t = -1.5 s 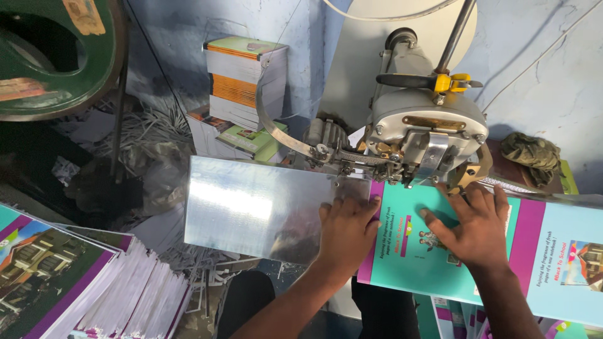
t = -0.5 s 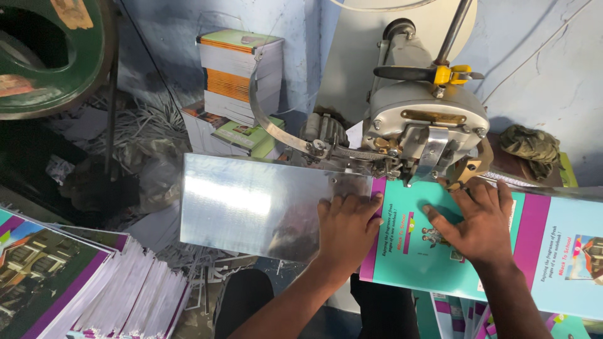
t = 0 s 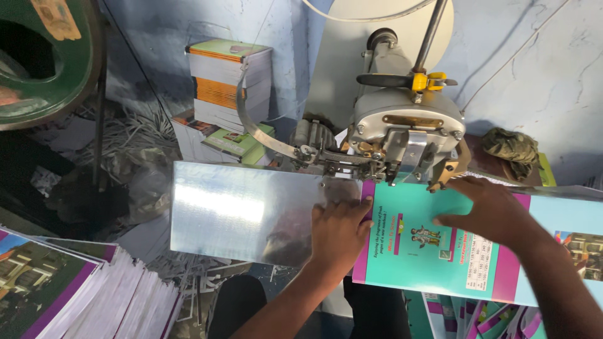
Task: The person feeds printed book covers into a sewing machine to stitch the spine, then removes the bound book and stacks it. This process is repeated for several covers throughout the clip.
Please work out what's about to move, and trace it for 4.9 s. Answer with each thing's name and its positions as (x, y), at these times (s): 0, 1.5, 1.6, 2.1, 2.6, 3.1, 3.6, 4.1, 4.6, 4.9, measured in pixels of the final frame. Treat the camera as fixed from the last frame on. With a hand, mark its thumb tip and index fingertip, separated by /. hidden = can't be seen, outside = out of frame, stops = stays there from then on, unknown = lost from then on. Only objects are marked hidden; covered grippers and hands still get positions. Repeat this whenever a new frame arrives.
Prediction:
teal and purple notebook: (507, 247) outside outside outside outside outside stops
left hand: (371, 224)/(370, 200) (452, 271)/(457, 230) (459, 275)/(467, 238) (462, 275)/(472, 238) (463, 279)/(475, 239) (466, 278)/(475, 239) (433, 249)/(430, 243) (345, 227)/(346, 224) (275, 222)/(269, 204) (251, 231)/(242, 207)
right hand: (439, 224)/(446, 185) outside outside outside outside outside (535, 273)/(543, 263) (406, 233)/(414, 207) (325, 222)/(328, 199) (285, 220)/(284, 200)

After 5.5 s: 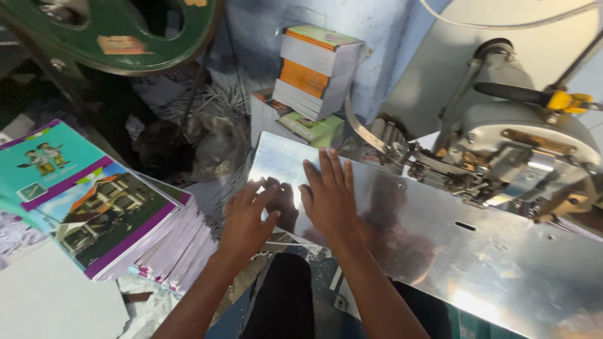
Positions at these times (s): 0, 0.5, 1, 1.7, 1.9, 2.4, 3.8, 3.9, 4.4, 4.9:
teal and purple notebook: (74, 188) (74, 188) (74, 188) (76, 190) (77, 192) (85, 198) (166, 218) (168, 217) (171, 217) (176, 214)
left hand: (276, 216)/(274, 188) (192, 228)/(181, 197) (132, 264)/(101, 234) (129, 262)/(111, 243) (127, 261)/(116, 247) (146, 266)/(142, 257) (226, 198)/(221, 175) (226, 197)/(223, 175) (228, 191)/(220, 175) (236, 192)/(224, 179)
right hand: (301, 187)/(306, 163) (297, 189)/(303, 164) (297, 190)/(303, 164) (270, 206)/(273, 187) (230, 227)/(229, 210) (177, 242)/(181, 250) (263, 229)/(259, 221) (264, 227)/(262, 221) (268, 224)/(271, 217) (271, 226)/(290, 189)

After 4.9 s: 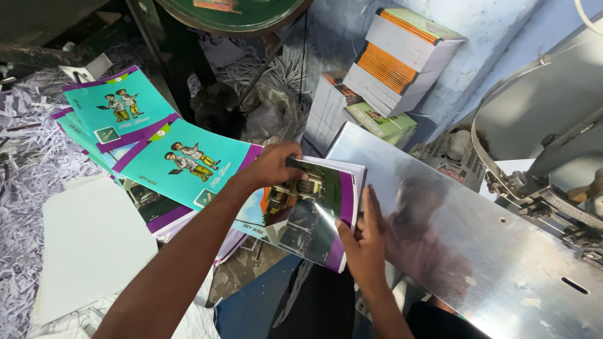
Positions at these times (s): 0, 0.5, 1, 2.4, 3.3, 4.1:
teal and purple notebook: (237, 186) (246, 186) (264, 188) (324, 207) (329, 203) (329, 204)
left hand: (304, 178)/(295, 162) (313, 179)/(304, 165) (332, 183)/(324, 164) (230, 133)/(210, 140) (325, 144)/(321, 123) (314, 130)/(286, 150)
right hand: (339, 223)/(368, 189) (349, 219)/(351, 203) (365, 238)/(358, 242) (450, 271)/(448, 260) stops

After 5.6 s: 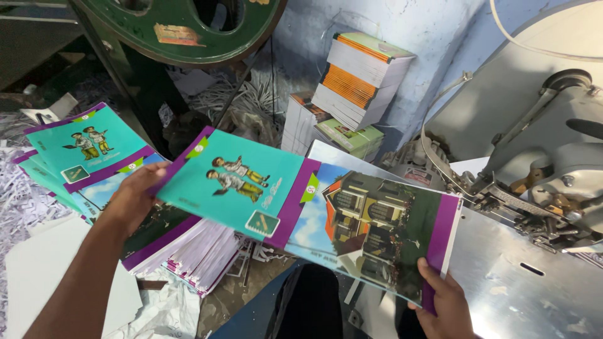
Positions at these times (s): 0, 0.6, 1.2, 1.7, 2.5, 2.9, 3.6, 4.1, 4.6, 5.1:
teal and purple notebook: (297, 205) (293, 185) (282, 162) (273, 167) (258, 176) (228, 151) (252, 145) (249, 146) (260, 160) (291, 186)
left hand: (161, 170)/(173, 165) (151, 143)/(147, 129) (150, 109)/(144, 94) (140, 86)/(136, 71) (143, 99)/(145, 83) (103, 72)/(102, 55) (140, 70)/(141, 57) (137, 77)/(138, 64) (153, 87)/(154, 77) (210, 107)/(211, 99)
right hand: (414, 291)/(415, 257) (448, 250)/(434, 242) (471, 232)/(459, 223) (466, 228)/(455, 219) (425, 221)/(414, 209) (388, 215)/(377, 197) (396, 206)/(383, 188) (384, 204)/(376, 189) (396, 202)/(387, 190) (421, 216)/(415, 214)

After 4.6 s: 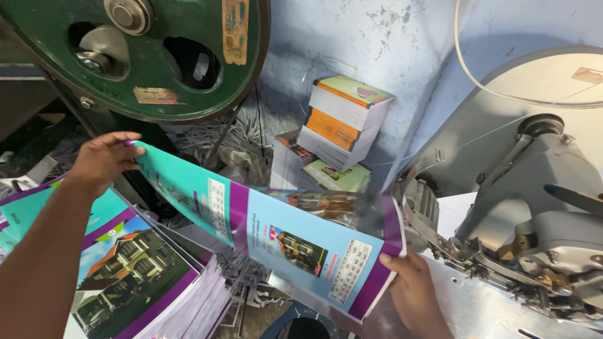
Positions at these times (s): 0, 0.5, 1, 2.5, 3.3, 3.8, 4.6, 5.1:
teal and purple notebook: (245, 218) (280, 241) (309, 251) (371, 282) (383, 288) (387, 289) (425, 309) (438, 317)
left hand: (136, 149)/(137, 138) (196, 162)/(196, 153) (230, 172)/(230, 163) (277, 193)/(276, 183) (284, 195)/(283, 185) (286, 197)/(285, 184) (316, 211)/(311, 192) (326, 216)/(320, 196)
right hand: (389, 258)/(379, 244) (417, 269)/(412, 265) (445, 291)/(457, 321) (539, 338)/(564, 310) outside/(585, 312) outside/(589, 314) outside outside

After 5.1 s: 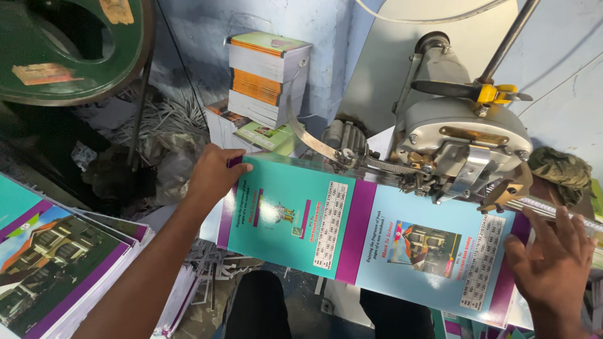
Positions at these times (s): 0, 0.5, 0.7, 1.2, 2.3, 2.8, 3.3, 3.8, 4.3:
teal and purple notebook: (358, 234) (376, 235) (383, 237) (394, 241) (436, 249) (452, 253) (455, 253) (463, 254) (482, 259)
left hand: (250, 169)/(242, 152) (266, 170)/(258, 154) (274, 172)/(266, 155) (283, 175)/(274, 158) (313, 197)/(308, 173) (326, 200)/(323, 175) (328, 200)/(324, 175) (335, 200)/(332, 176) (353, 206)/(350, 184)
right hand: (507, 240)/(530, 216) (487, 236)/(504, 211) (491, 237)/(507, 210) (504, 237)/(517, 207) (552, 247)/(561, 228) (571, 247)/(583, 225) (578, 246)/(590, 226) (541, 232)/(563, 210) (465, 223)/(480, 195)

